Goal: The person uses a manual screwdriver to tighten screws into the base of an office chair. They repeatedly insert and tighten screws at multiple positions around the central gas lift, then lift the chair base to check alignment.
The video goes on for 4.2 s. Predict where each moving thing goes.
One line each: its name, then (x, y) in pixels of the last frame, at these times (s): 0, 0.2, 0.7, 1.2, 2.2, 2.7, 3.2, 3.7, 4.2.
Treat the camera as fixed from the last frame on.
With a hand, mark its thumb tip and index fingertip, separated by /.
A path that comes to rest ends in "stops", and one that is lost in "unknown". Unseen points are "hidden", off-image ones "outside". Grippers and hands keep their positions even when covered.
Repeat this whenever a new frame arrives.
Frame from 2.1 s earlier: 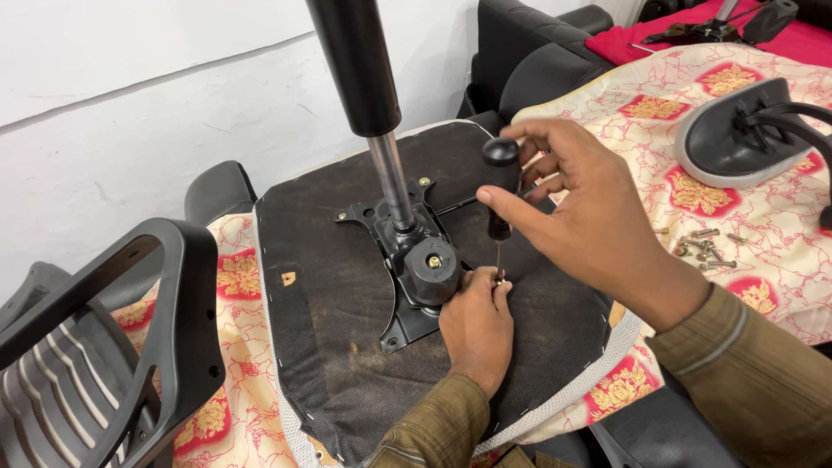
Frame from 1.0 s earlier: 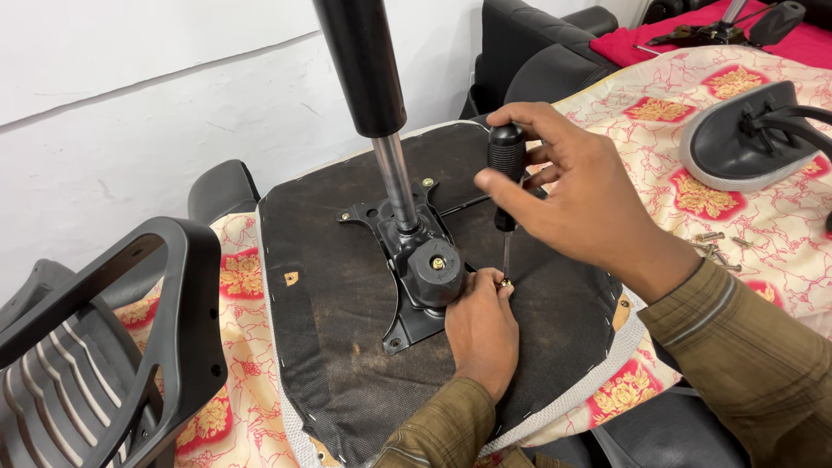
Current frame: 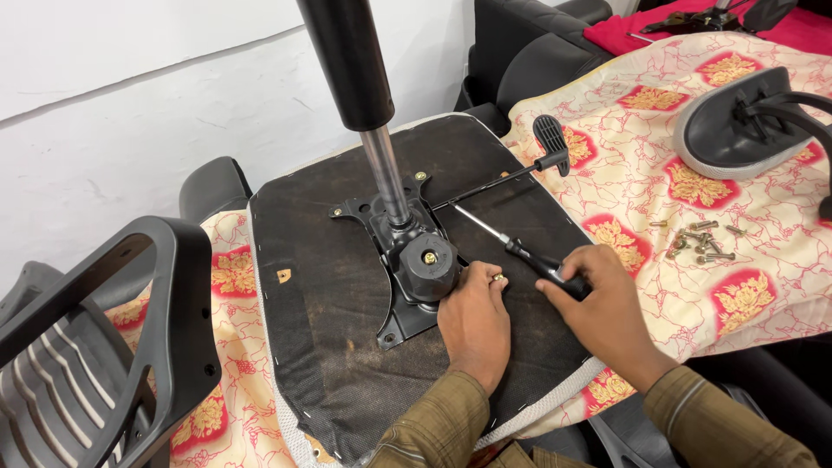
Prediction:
brass screw: (499, 278) (497, 279) (495, 283) (492, 286) (509, 273) (517, 266) (522, 265) (524, 259) (528, 255)
left hand: (500, 278)/(495, 277) (500, 281)/(494, 274) (498, 300)/(480, 266) (496, 301)/(477, 266) (492, 300)/(490, 286) (501, 289)/(496, 289) (513, 269)/(520, 271) (517, 263)/(522, 263) (520, 260)/(519, 256)
right hand: (542, 283)/(569, 271) (539, 295)/(559, 277) (489, 277)/(496, 273) (499, 282)/(485, 275) (518, 270)/(514, 258) (526, 264)/(522, 252) (538, 256)/(528, 250) (541, 249)/(527, 247) (544, 245)/(531, 244)

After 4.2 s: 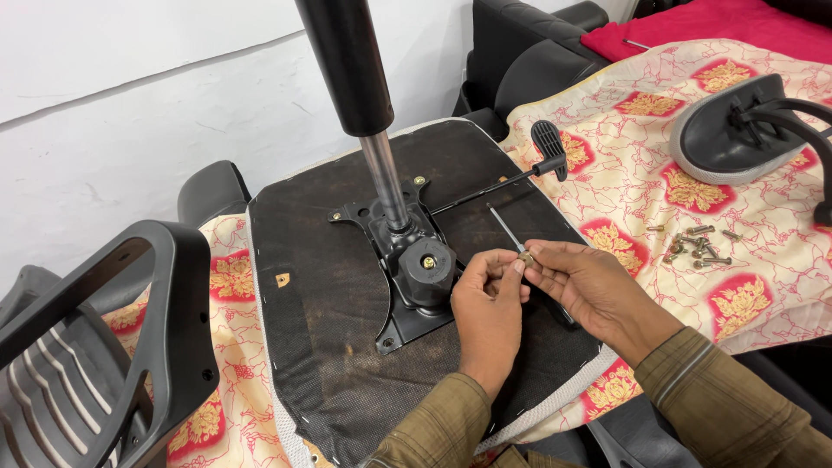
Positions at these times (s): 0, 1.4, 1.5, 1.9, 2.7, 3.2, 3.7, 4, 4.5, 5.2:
brass screw: (528, 259) (523, 256) (526, 259) (526, 250) (560, 238) (646, 227) (667, 256) hidden hidden hidden
left hand: (520, 263)/(519, 260) (519, 257)/(520, 258) (523, 262)/(523, 258) (528, 257)/(522, 245) (560, 256)/(553, 243) (656, 236)/(642, 226) (663, 239)/(674, 245) (654, 230)/(652, 220) (567, 249)/(565, 232) (317, 261)/(304, 256)
right hand: (544, 249)/(530, 247) (541, 249)/(525, 251) (541, 249)/(527, 251) (544, 244)/(531, 259) (576, 238)/(564, 243) (662, 229)/(654, 234) (667, 234)/(655, 238) (658, 222)/(641, 224) (559, 257)/(543, 257) (488, 266)/(499, 297)

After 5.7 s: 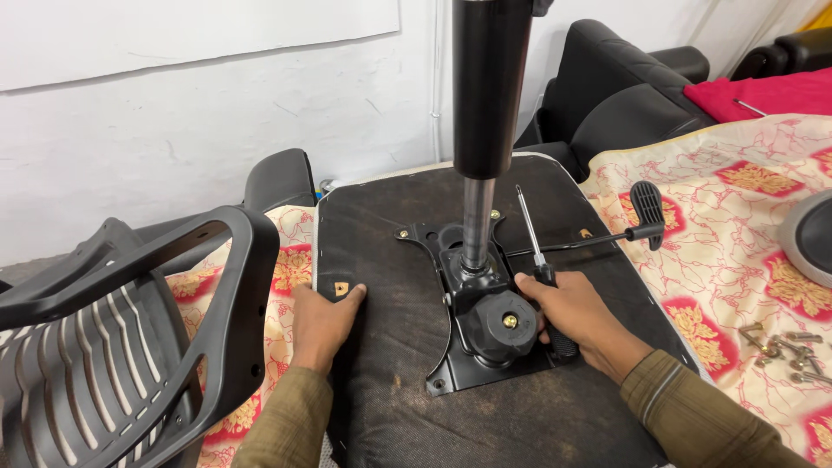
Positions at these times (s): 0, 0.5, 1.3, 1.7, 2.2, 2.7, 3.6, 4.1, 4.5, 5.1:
black-handled screwdriver: (543, 270) (635, 270) (610, 230) (607, 182) (563, 145) (543, 197) (661, 273) (627, 274) (632, 263) (646, 218)
office chair seat with gas lift: (484, 302) (479, 304) (484, 302) (491, 283) (516, 284) (520, 297) (504, 294) stops
left hand: (360, 287)/(309, 287) (348, 264)/(335, 299) (339, 262)/(339, 290) (332, 274)/(343, 303) (397, 355)/(430, 388) (459, 399)/(473, 419) (352, 302)/(302, 300) (359, 245)/(334, 266) (358, 247)/(332, 273) (342, 309)/(342, 351)
right hand: (519, 277)/(524, 309) (600, 260)/(591, 265) (572, 223)/(570, 228) (571, 186)/(562, 190) (532, 156)/(535, 162) (508, 179)/(497, 171) (643, 249)/(623, 242) (587, 242)/(587, 261) (580, 238)/(584, 251) (589, 213)/(593, 215)

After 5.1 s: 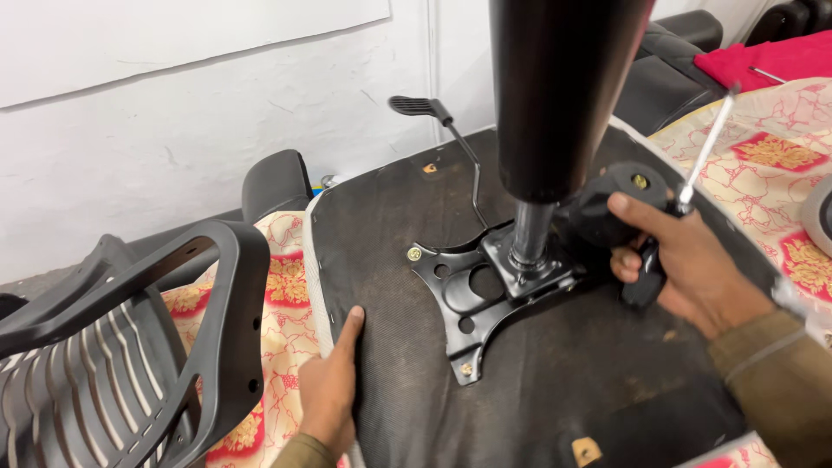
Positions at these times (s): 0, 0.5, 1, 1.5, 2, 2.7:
black-handled screwdriver: (679, 208) (608, 177) (590, 183) (726, 321) (705, 320) (696, 223)
office chair seat with gas lift: (523, 289) (509, 278) (500, 284) (501, 285) (499, 281) (516, 276)
left hand: (356, 313)/(357, 354) (413, 382)/(406, 411) (420, 402)/(360, 433) (369, 248)/(318, 244) (372, 211)/(336, 236) (358, 269)/(332, 310)
right hand: (617, 205)/(621, 207) (577, 173)/(570, 177) (561, 174)/(560, 180) (667, 307)/(700, 335) (656, 304)/(682, 341) (649, 234)/(660, 250)

